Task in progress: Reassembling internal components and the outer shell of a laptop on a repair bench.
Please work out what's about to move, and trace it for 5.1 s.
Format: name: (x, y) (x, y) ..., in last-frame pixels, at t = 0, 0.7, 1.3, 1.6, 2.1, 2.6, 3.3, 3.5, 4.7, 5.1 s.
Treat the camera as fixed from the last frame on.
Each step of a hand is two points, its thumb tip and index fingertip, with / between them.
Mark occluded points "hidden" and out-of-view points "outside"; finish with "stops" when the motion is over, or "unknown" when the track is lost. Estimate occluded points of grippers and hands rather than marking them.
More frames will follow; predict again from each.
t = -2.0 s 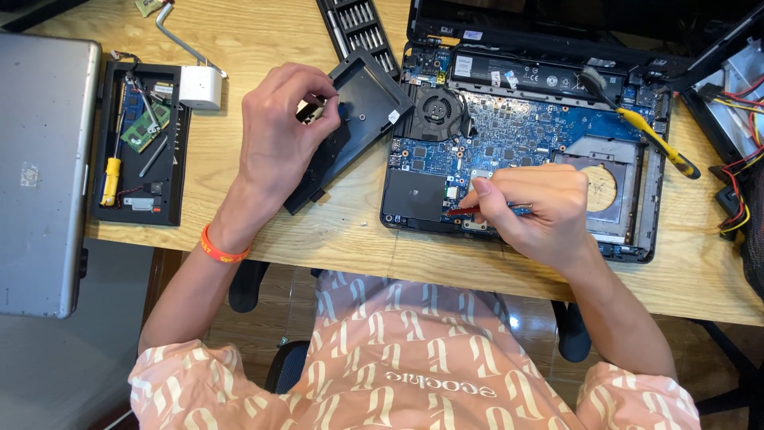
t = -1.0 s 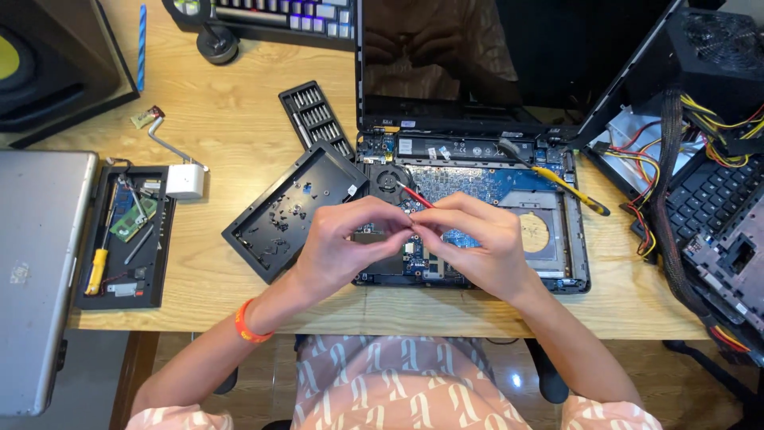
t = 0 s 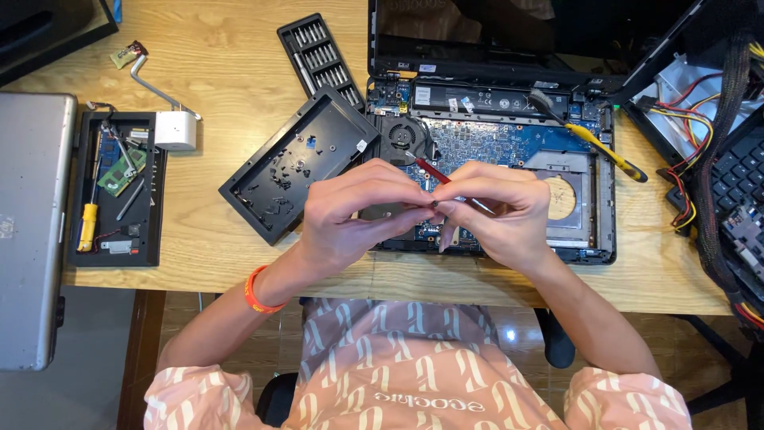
red precision screwdriver: (446, 182) (454, 172) (456, 172) (455, 177) (451, 201) (461, 223) (461, 227) (459, 225) (483, 166) (464, 170)
left hand: (427, 219)/(424, 194) (292, 160)/(291, 149) (314, 146)/(309, 137) (315, 140)/(308, 127) (393, 195)/(377, 166) (394, 230)/(403, 201) (400, 232)/(428, 201) (407, 226)/(439, 194) (391, 155)/(402, 130) (400, 189)/(407, 167)
right hand: (443, 202)/(435, 195) (465, 174)/(446, 182) (460, 176)/(444, 181) (458, 181)/(441, 183) (456, 215)/(442, 208) (488, 237)/(462, 228) (467, 232)/(462, 224) (458, 225)/(459, 223) (479, 155)/(468, 162) (452, 164)/(449, 173)

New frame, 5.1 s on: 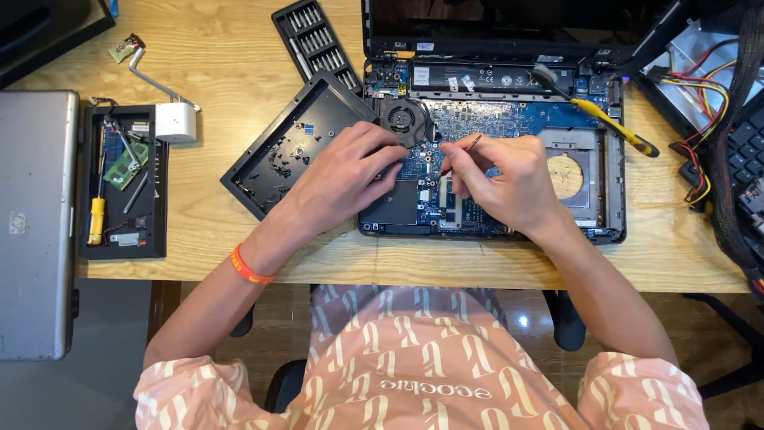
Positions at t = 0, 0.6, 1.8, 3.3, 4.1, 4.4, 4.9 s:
red precision screwdriver: (461, 155) (446, 161) (444, 159) (438, 170) (434, 173) (443, 174) (461, 169)
left hand: (396, 177)/(402, 154) (395, 185)/(405, 166) (434, 165)/(435, 153) (396, 213)/(416, 189) (399, 206)/(411, 193) (437, 195)/(431, 160) (443, 189)/(471, 161)
right hand: (447, 150)/(445, 159) (432, 160)/(435, 169) (431, 204)/(441, 184) (429, 180)/(441, 169) (423, 183)/(445, 177) (423, 186)/(450, 172) (448, 190)/(444, 174)

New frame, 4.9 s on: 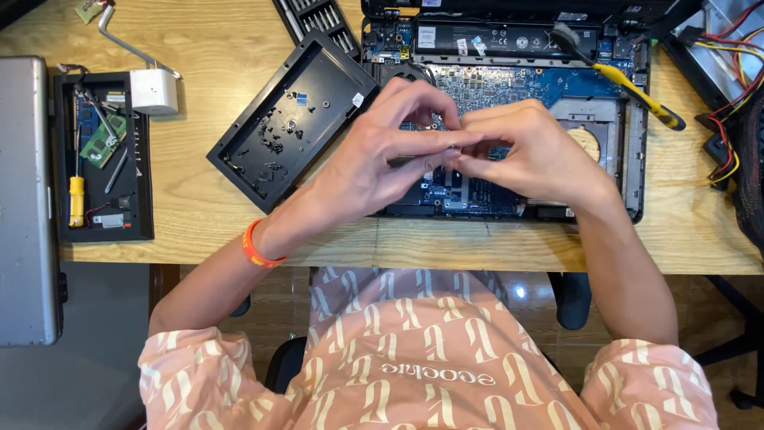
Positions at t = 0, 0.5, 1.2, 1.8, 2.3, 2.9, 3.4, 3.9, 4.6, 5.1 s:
red precision screwdriver: (468, 143) (471, 146) (467, 122) (495, 113) (482, 108) (374, 58) (378, 60) (376, 63) (353, 71) (242, 124)
left hand: (449, 165)/(481, 135) (449, 162)/(463, 142) (431, 161)/(435, 146) (424, 177)/(438, 164) (413, 173)/(430, 159) (416, 174)/(420, 159) (423, 161)/(419, 155) (424, 167)/(429, 147) (282, 102)/(280, 93) (288, 114)/(287, 91)
right hand: (454, 166)/(450, 148) (441, 180)/(453, 147) (458, 138)/(459, 131) (502, 126)/(480, 121) (490, 124)/(468, 120) (388, 90)/(373, 82) (390, 87)/(373, 82) (393, 83)/(374, 83) (363, 103)/(350, 95) (365, 106)/(355, 92)

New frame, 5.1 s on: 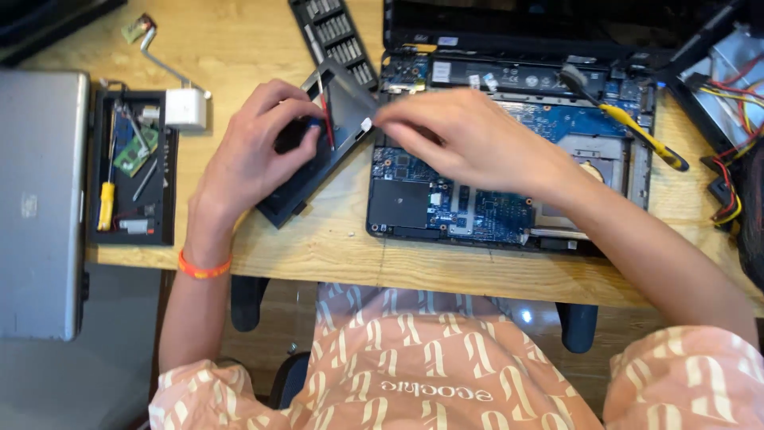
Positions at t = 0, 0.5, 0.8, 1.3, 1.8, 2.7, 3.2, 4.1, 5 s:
black plastic screw tray: (308, 143) (308, 143) (281, 157) (250, 168) stops
yellow-handled brush: (622, 117) (621, 104) (626, 125) (460, 243) (602, 197) (567, 134) (588, 158) stops
left hand: (317, 136)/(317, 116) (340, 162)/(316, 98) (312, 175)/(264, 115) (382, 237)/(387, 200) (374, 231)/(383, 201) (375, 230)/(385, 202) (371, 223)/(381, 195) (373, 228)/(381, 202) (370, 230)/(380, 202)
right hand: (391, 135)/(382, 120) (601, 132)/(617, 102) (617, 130)/(624, 113) (485, 254)/(426, 214) (595, 229)/(571, 189) (570, 164)/(547, 113) (727, 63)/(697, 62) outside outside

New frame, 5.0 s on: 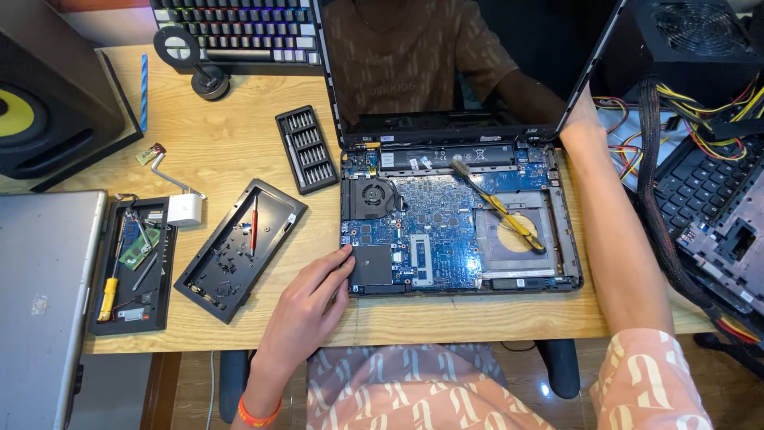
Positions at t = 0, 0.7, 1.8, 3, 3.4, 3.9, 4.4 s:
yellow-handled brush: (498, 207) (498, 207) (498, 207) (498, 207) (493, 201) (467, 216) (414, 211)
red and yellow power supply wires: (623, 141) (623, 141) (630, 136) (607, 173) stops
right hand: (536, 80)/(549, 52) (538, 71)/(548, 49) (583, 32)/(569, 15) (579, 92)/(573, 82) (486, 228)/(492, 219) (472, 229)/(476, 213) (453, 222)/(415, 199)

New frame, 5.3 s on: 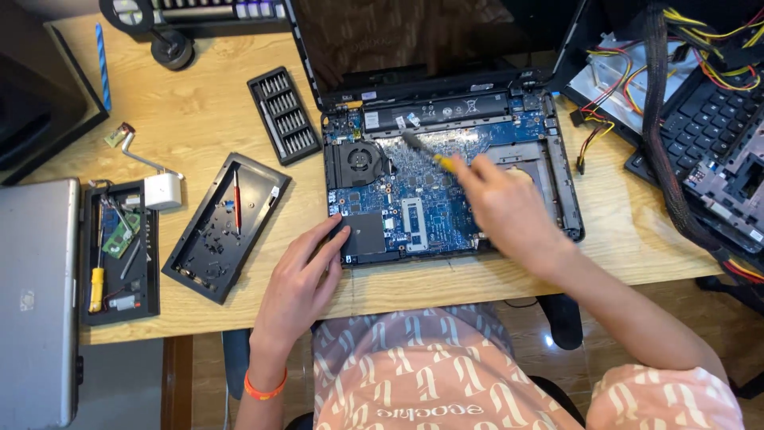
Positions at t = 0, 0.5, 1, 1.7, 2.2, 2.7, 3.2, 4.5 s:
yellow-handled brush: (449, 165) (502, 188) (565, 210) (560, 201) (543, 215) (572, 217) (589, 190) hidden
open laptop with exposed motherboard: (445, 173) (445, 173) (445, 173) (445, 173) (445, 173) (445, 173) (445, 173) (464, 162)
left hand: (336, 259)/(345, 229) (338, 255)/(348, 225) (336, 256)/(346, 226) (334, 254)/(344, 226) (333, 253)/(343, 226) (335, 253)/(346, 224) (355, 268)/(347, 230) (343, 232)/(331, 200)
right hand: (473, 188)/(456, 156) (515, 216)/(503, 181) (573, 236)/(568, 208) (568, 220)/(557, 193) (567, 231)/(557, 207) (581, 239)/(571, 213) (601, 205)/(600, 187) (510, 246)/(503, 224)

